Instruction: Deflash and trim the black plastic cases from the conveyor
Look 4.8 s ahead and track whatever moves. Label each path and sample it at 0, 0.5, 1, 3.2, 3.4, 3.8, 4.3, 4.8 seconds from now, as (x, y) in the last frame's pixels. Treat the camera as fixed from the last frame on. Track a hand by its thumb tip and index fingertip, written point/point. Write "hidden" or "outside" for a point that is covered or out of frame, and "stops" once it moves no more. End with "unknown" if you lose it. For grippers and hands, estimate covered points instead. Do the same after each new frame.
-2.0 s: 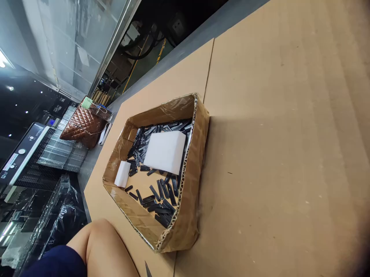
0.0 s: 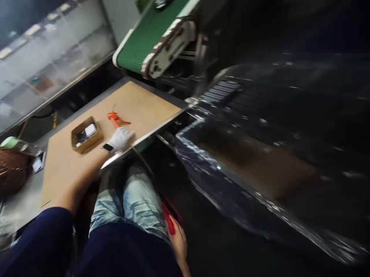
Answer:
black plastic case: hidden hidden hidden outside outside (116, 22) (77, 154) (93, 185)
red plastic stool: (168, 218) (178, 214) (176, 211) hidden hidden hidden hidden hidden
left hand: (132, 137)/(133, 137) (130, 136)/(131, 134) (129, 133)/(129, 130) unknown
right hand: (167, 220)/(169, 216) (170, 224)/(169, 217) (165, 223)/(166, 214) (153, 9)/(162, 6) (156, 9)/(170, 1) (120, 26)/(122, 23) (86, 156)/(81, 157) (91, 177)/(91, 179)

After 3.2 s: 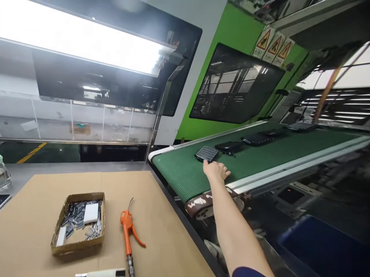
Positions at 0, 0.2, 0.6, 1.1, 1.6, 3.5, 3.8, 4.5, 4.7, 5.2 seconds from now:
black plastic case: (206, 154) (208, 153) (176, 147) outside outside hidden outside outside outside outside
white utility knife: (101, 274) (101, 274) (101, 274) (101, 274) (101, 274) (101, 274) (101, 274) outside outside outside
right hand: (204, 161)/(209, 162) (203, 158)/(213, 161) (179, 153)/(180, 151) outside outside unknown

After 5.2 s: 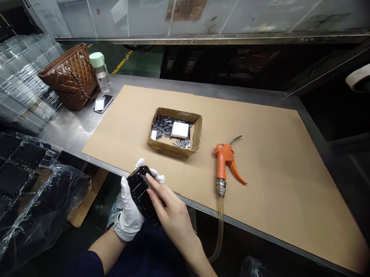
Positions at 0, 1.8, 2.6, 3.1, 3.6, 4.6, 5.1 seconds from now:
black plastic case: (145, 195) (146, 195) (129, 197) (142, 182) (139, 183) hidden hidden
white utility knife: (154, 190) (160, 188) (175, 166) (179, 171) stops
large white sponge block: (180, 130) (180, 130) (180, 130) (180, 130) (178, 130) (139, 185) (134, 187)
left hand: (123, 175)/(141, 162) (132, 185)/(137, 166) (133, 170)/(146, 176) (147, 184)/(147, 180) (142, 187)/(145, 182) unknown
right hand: (150, 190)/(143, 174) (145, 182)/(143, 187) (182, 161)/(177, 167) (179, 140)/(180, 132) (167, 135)/(170, 127) (139, 188)/(134, 170) (138, 185)/(130, 172)

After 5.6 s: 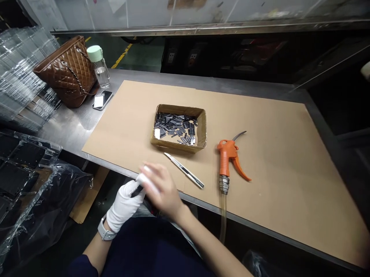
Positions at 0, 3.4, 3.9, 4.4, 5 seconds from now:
black plastic case: (143, 194) hidden hidden (123, 200) (247, 225)
large white sponge block: (147, 183) hidden (188, 139) stops
orange air blow gun: (227, 154) hidden hidden (245, 197) (245, 171)

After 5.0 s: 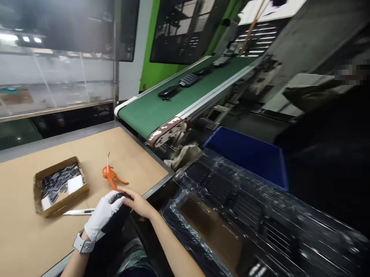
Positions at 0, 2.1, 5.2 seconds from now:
black plastic case: (169, 92) (169, 92) (81, 246)
right hand: (122, 194)/(117, 188) (209, 125)/(207, 121) (75, 264)/(84, 220)

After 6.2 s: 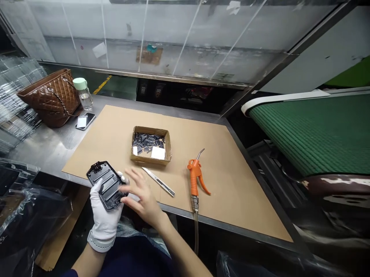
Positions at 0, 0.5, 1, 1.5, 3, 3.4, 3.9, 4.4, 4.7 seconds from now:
black plastic case: (107, 185) (102, 186) (106, 190) (122, 196) (133, 203) (135, 203) stops
white utility knife: (158, 182) (158, 182) (158, 182) (160, 190) (143, 196) (146, 198) (153, 201) (146, 195) (146, 196)
left hand: (104, 181)/(109, 172) (103, 185)/(110, 178) (102, 184)/(111, 174) (107, 181)/(129, 180) (127, 189)/(136, 184) (125, 191)/(134, 187) (124, 192)/(138, 186) (126, 202)/(133, 192) (126, 202)/(133, 192)
right hand: (122, 200)/(120, 192) (117, 199)/(116, 201) (160, 151)/(161, 146) (154, 189)/(154, 180) (138, 197)/(135, 182) (141, 196)/(137, 182) (147, 196)/(142, 183) (142, 195)/(138, 179) (143, 196)/(138, 179)

